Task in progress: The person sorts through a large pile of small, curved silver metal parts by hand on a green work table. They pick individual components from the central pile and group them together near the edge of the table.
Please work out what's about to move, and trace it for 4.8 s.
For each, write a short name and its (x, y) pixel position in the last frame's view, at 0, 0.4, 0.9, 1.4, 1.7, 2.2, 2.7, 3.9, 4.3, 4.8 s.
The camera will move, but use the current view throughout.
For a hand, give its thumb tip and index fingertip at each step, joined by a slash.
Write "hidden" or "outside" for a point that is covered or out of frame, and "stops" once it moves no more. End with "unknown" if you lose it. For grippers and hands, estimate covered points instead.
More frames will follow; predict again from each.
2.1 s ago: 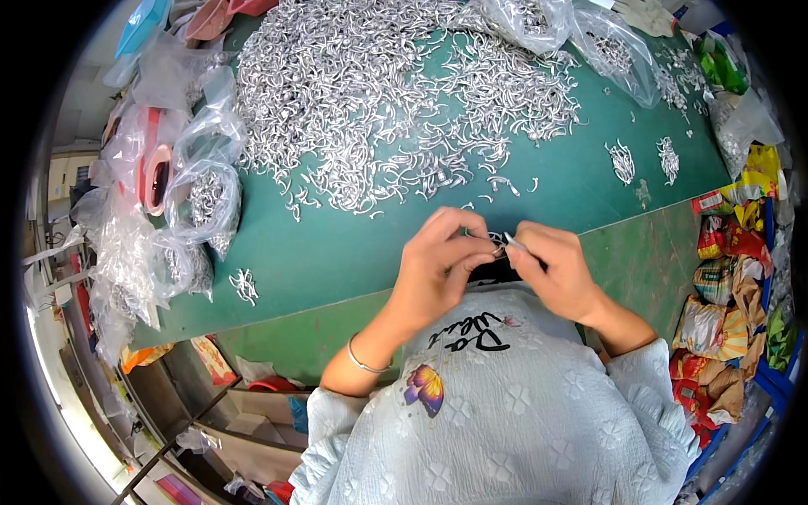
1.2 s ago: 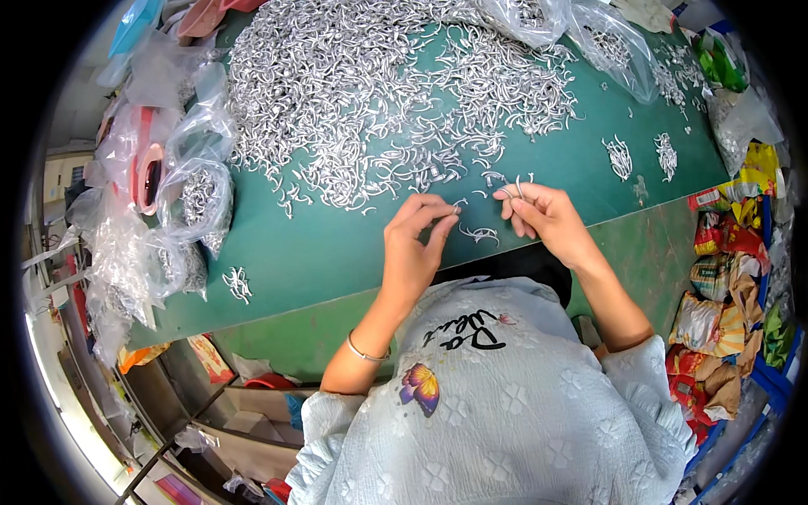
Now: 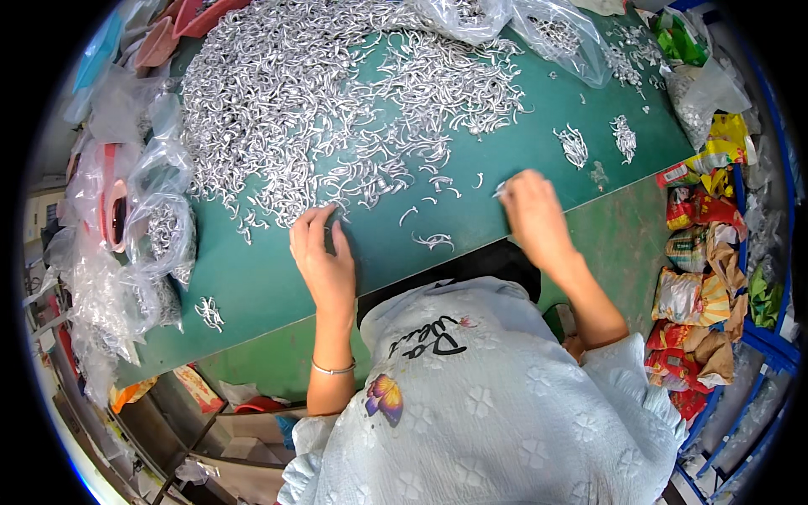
small bunch of curved silver metal parts: (433, 241) (440, 240) (433, 239) (416, 249) (416, 248) (403, 242) (395, 240) (390, 243) (394, 243) (397, 248)
long curved silver metal part: (407, 213) (407, 213) (407, 213) (407, 213) (405, 216) (418, 218) (418, 218) (422, 222) (477, 191) (547, 156)
left hand: (333, 225)/(331, 208) (434, 259)/(434, 232) (431, 248)/(426, 227) (413, 254)/(409, 239) (411, 255)/(408, 239) (398, 250)/(394, 235) (389, 247)/(384, 234) (385, 249)/(380, 236) (389, 250)/(383, 237) (391, 254)/(386, 241)
right hand: (503, 198)/(508, 193) (511, 177)/(519, 153) (446, 202)/(439, 181) (460, 197)/(454, 176) (419, 219)/(415, 205) (470, 184)/(473, 175) (481, 189)/(484, 177) (430, 224)/(431, 216) (541, 155)/(549, 149) (473, 179)/(471, 170)

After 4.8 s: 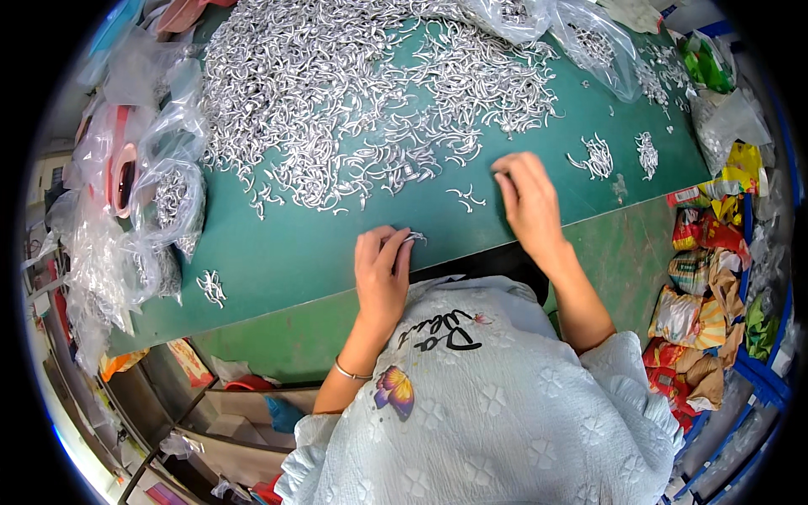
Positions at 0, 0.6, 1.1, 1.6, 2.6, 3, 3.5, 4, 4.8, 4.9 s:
left hand: (407, 243)/(404, 230) (418, 246)/(418, 232) (419, 250)/(419, 236) (413, 253)/(413, 239) (413, 252)/(412, 238) (415, 251)/(415, 239) (406, 250)/(405, 236) (399, 245)/(397, 233) (404, 246)/(403, 232) (404, 246)/(403, 232)
right hand: (499, 177)/(499, 168) (451, 155)/(451, 129) (443, 144)/(435, 126) (429, 165)/(417, 154) (498, 116)/(493, 108) (484, 159)/(479, 135) (528, 145)/(534, 134) (523, 162)/(530, 147) (535, 178)/(540, 172) (537, 176)/(540, 168)

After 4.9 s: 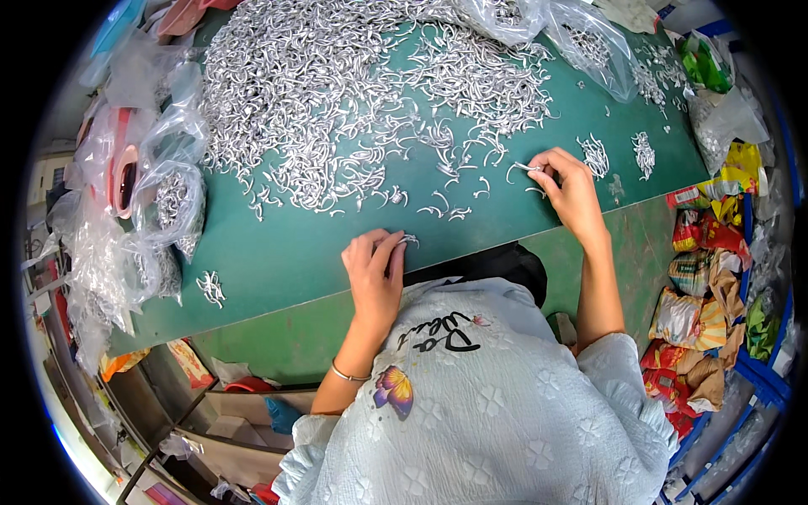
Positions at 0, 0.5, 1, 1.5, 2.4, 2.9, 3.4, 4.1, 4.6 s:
right hand: (533, 176)/(536, 168) (537, 184)/(541, 161) (519, 174)/(523, 165) (468, 208)/(471, 204) (411, 160)/(400, 141) (451, 190)/(455, 172) (505, 178)/(509, 170) (526, 179)/(527, 169) (479, 192)/(479, 180)

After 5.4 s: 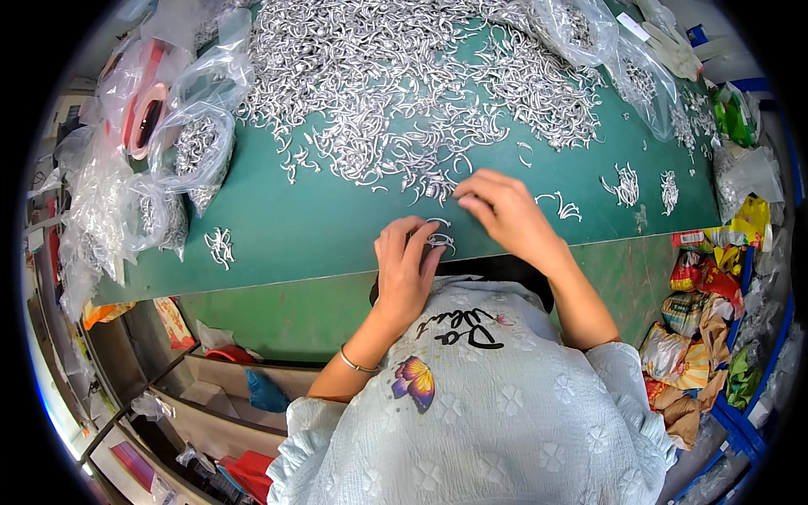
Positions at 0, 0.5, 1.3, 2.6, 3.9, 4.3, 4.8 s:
right hand: (459, 203)/(457, 190) (451, 197)/(441, 174) (492, 150)/(490, 138) (453, 167)/(454, 159) (476, 153)/(476, 138) (480, 149)/(486, 143) (477, 151)/(479, 140)

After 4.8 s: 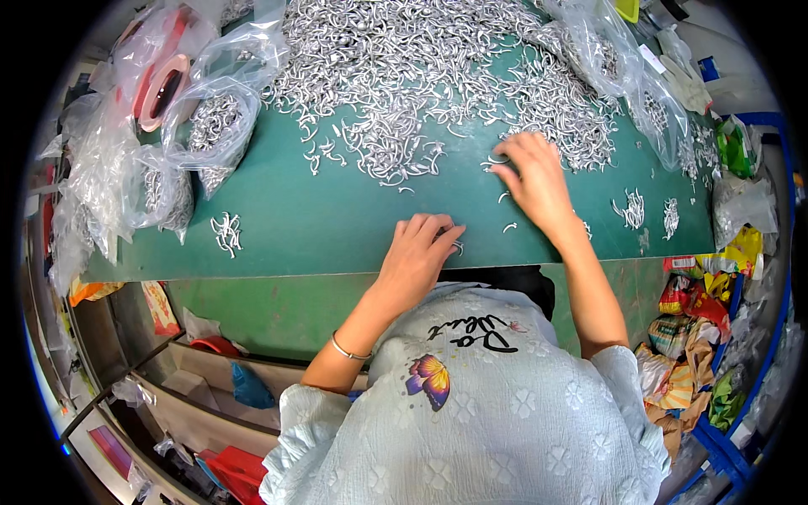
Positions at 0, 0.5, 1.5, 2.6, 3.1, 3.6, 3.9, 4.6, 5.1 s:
right hand: (499, 164)/(502, 154) (517, 158)/(521, 151) (583, 212)/(584, 206) (512, 182)/(519, 171) (545, 207)/(549, 198) (560, 205)/(564, 203) (514, 166)/(519, 164) (543, 192)/(546, 184) (466, 223)/(463, 218)

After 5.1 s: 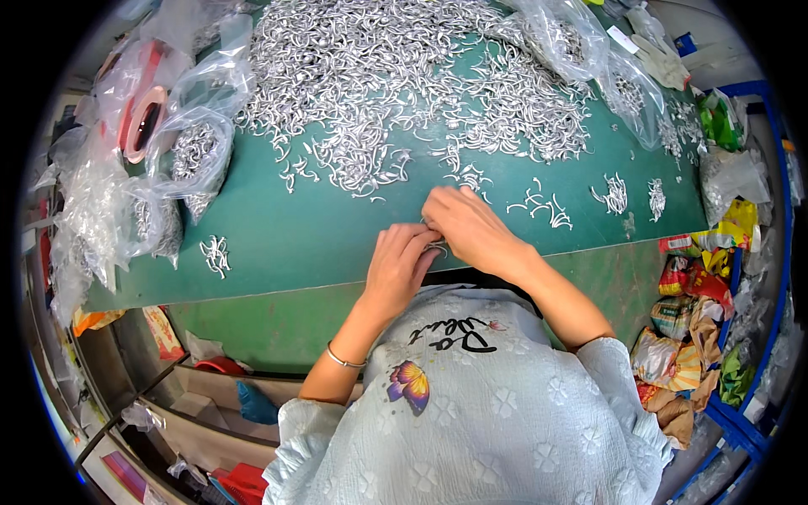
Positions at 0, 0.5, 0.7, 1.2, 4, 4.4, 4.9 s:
right hand: (443, 225)/(440, 221) (451, 179)/(446, 168) (442, 158)/(440, 145) (455, 198)/(449, 192) (517, 152)/(520, 146) (556, 197)/(560, 183) (527, 225)/(530, 208)

